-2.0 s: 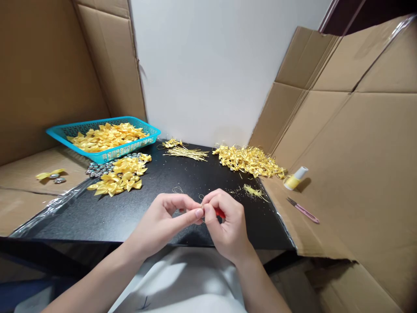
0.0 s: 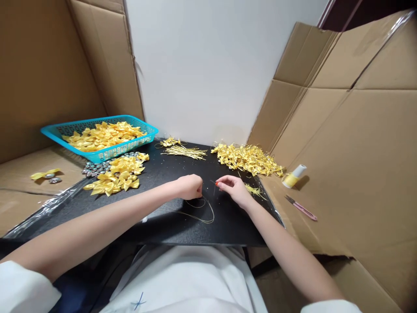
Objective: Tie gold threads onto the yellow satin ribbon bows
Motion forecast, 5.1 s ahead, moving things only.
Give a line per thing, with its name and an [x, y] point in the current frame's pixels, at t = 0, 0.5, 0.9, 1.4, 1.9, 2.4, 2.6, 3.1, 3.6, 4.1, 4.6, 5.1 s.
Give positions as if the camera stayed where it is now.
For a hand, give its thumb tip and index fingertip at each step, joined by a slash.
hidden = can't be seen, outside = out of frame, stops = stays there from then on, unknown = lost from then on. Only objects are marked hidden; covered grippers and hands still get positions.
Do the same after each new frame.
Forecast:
red needle threader: [218, 184] [220, 181] [219, 183] [218, 182] [213, 195] [212, 199] [214, 200] [216, 197] [219, 195] [218, 190] stops
thin sewing needle: [214, 189] [217, 186] [215, 187] [215, 188] hidden hidden hidden hidden hidden [216, 195] [216, 196] [217, 199]
left hand: [201, 194]/[199, 197] [205, 180]/[200, 179] [208, 177]/[202, 182] [212, 182]/[211, 181] [206, 173]/[207, 178] [204, 172]/[209, 178] [204, 173]/[209, 179] [208, 186]/[205, 181] [210, 184]/[206, 191] [210, 186]/[208, 194] [213, 191]/[211, 196] [212, 190]/[215, 196]
right hand: [216, 185]/[217, 183] [220, 180]/[220, 179] [219, 182]/[218, 180] [219, 183]/[218, 181] [212, 194]/[209, 183] [214, 199]/[205, 185] [215, 201]/[202, 185] [217, 197]/[206, 185] [219, 192]/[210, 182] [218, 188]/[219, 181] stops

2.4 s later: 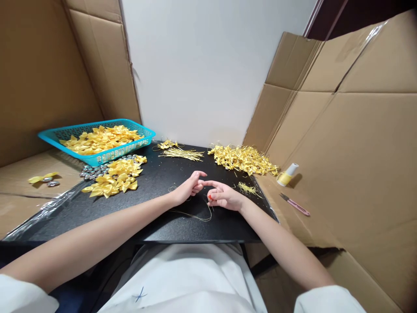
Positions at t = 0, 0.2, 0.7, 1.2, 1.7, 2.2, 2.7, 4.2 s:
red needle threader: [210, 197] [211, 199] [213, 196] [216, 193] [215, 189] stops
left hand: [201, 172]/[206, 178] [202, 173]/[206, 178] [205, 185]/[203, 181] [207, 183]/[203, 190] [207, 185]/[206, 193] [210, 190]/[208, 195] [209, 189]/[212, 194] [209, 190]/[209, 197]
right hand: [211, 197]/[202, 185] [212, 199]/[199, 184] [214, 195]/[203, 184] [216, 191]/[207, 182] [215, 186]/[216, 180] [215, 187]/[217, 181] stops

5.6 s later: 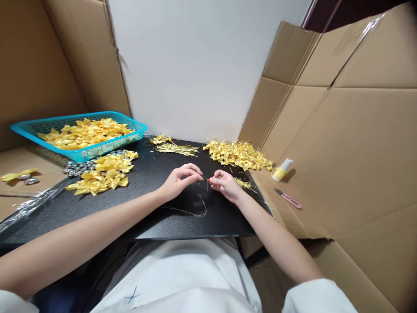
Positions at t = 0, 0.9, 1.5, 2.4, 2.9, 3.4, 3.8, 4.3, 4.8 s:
long gold thread: [196, 215] [196, 215] [196, 215] [193, 214] [186, 213] [179, 210] [170, 207] [166, 199] [167, 183]
thin sewing needle: [207, 185] [202, 176] [199, 175] hidden hidden hidden hidden hidden hidden
left hand: [199, 176]/[201, 182] [207, 184]/[204, 185] [199, 178]/[198, 182] [188, 166]/[186, 171] [188, 163]/[186, 166] [185, 157]/[181, 160] [186, 155]/[181, 160] [180, 151]/[176, 154] [163, 138]/[158, 141]
right hand: [210, 180]/[216, 177] [207, 178]/[213, 179] [204, 182]/[203, 187] [200, 188]/[200, 194] [209, 184]/[210, 192] [211, 186]/[213, 193] [212, 184]/[214, 192] [221, 179]/[222, 186] [244, 178]/[247, 185]

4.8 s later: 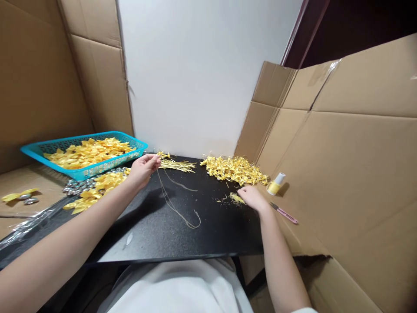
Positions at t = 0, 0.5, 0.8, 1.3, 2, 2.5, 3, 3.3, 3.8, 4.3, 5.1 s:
long gold thread: [166, 199] [172, 199] [172, 200] [172, 200] [187, 181] [188, 176] [183, 173] [186, 171] [194, 164] [186, 175] [173, 175]
left hand: [164, 156]/[159, 159] [185, 163]/[180, 166] [190, 162]/[184, 165] [191, 166]/[188, 168] [188, 141]/[187, 141] [186, 104]/[182, 104] [188, 106]/[185, 107] [183, 102]/[181, 103] [166, 110]/[164, 111] [172, 108]/[169, 109] [171, 105]/[169, 106]
right hand: [240, 193]/[244, 200] [268, 202]/[272, 205] [271, 208]/[273, 206] [185, 175]/[183, 181] [195, 181]/[197, 188] [199, 176]/[198, 175] [184, 135]/[185, 130] [182, 133]/[181, 145] [198, 183]/[198, 191] [199, 205]/[201, 209] [173, 157]/[167, 158]

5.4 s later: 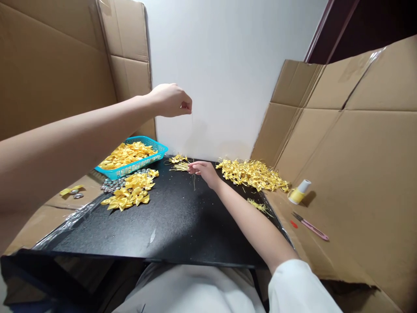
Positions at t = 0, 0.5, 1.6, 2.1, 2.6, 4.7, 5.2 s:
long gold thread: [194, 179] [190, 161] [196, 176] [198, 163] [191, 177] [186, 208] [185, 207]
left hand: [190, 111]/[188, 111] [188, 108]/[185, 108] [201, 107]/[200, 108] [202, 99]/[199, 101] [200, 91]/[198, 93] [174, 175]/[170, 177] [172, 174]/[168, 175]
right hand: [194, 167]/[187, 167] [191, 181]/[186, 183] [192, 158]/[190, 154] [193, 173]/[188, 180] [195, 203]/[193, 207] [224, 231]/[220, 233] [222, 237]/[215, 232]

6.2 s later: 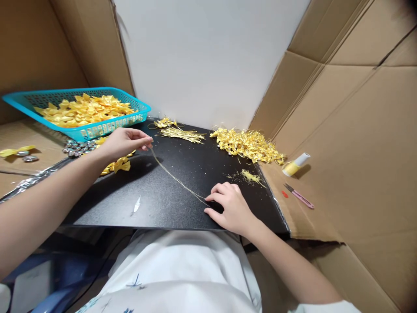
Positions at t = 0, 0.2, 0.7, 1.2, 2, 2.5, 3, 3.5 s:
long gold thread: [176, 179] [177, 180] [162, 185] [196, 198] [155, 196] stops
left hand: [158, 140]/[152, 146] [158, 149]/[151, 156] unknown
right hand: [206, 209]/[208, 204] [208, 203]/[208, 198] [219, 200]/[219, 195] [221, 200]/[221, 199] [221, 193]/[219, 193] [220, 206]/[215, 201] [224, 207]/[218, 203] [226, 216]/[219, 201]

